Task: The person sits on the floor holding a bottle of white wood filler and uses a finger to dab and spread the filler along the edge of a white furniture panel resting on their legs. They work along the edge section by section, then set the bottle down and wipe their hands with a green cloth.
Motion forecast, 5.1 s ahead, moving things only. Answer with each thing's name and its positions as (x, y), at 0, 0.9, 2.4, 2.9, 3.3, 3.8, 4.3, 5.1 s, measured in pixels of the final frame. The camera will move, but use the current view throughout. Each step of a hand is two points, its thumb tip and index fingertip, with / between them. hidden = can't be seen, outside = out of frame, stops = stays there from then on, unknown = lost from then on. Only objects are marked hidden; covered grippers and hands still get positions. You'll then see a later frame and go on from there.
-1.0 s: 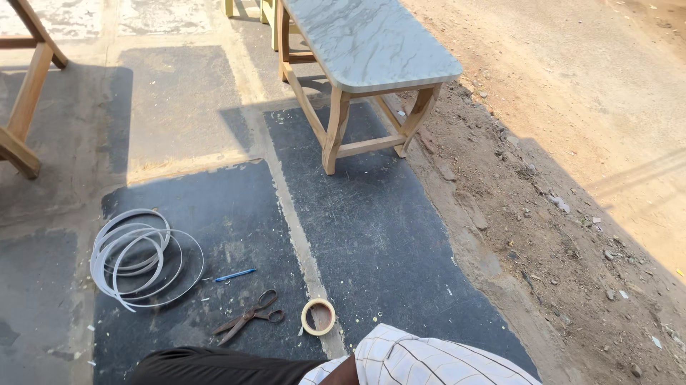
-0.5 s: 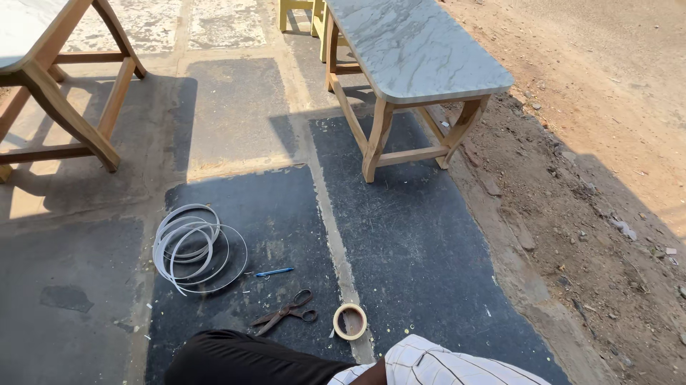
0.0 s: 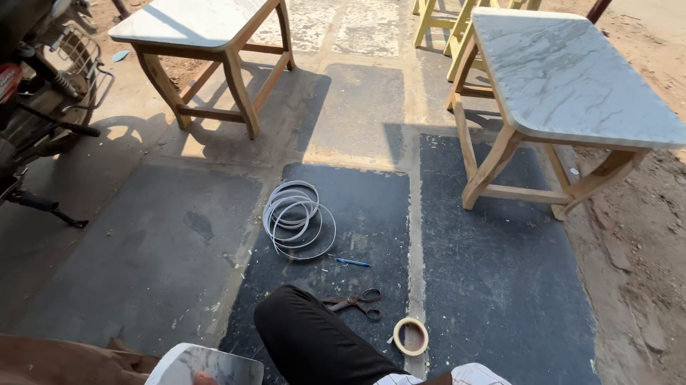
left hand: (224, 366)/(201, 341) outside outside outside outside outside outside outside
right hand: (259, 363)/(229, 364) outside outside outside outside outside outside outside

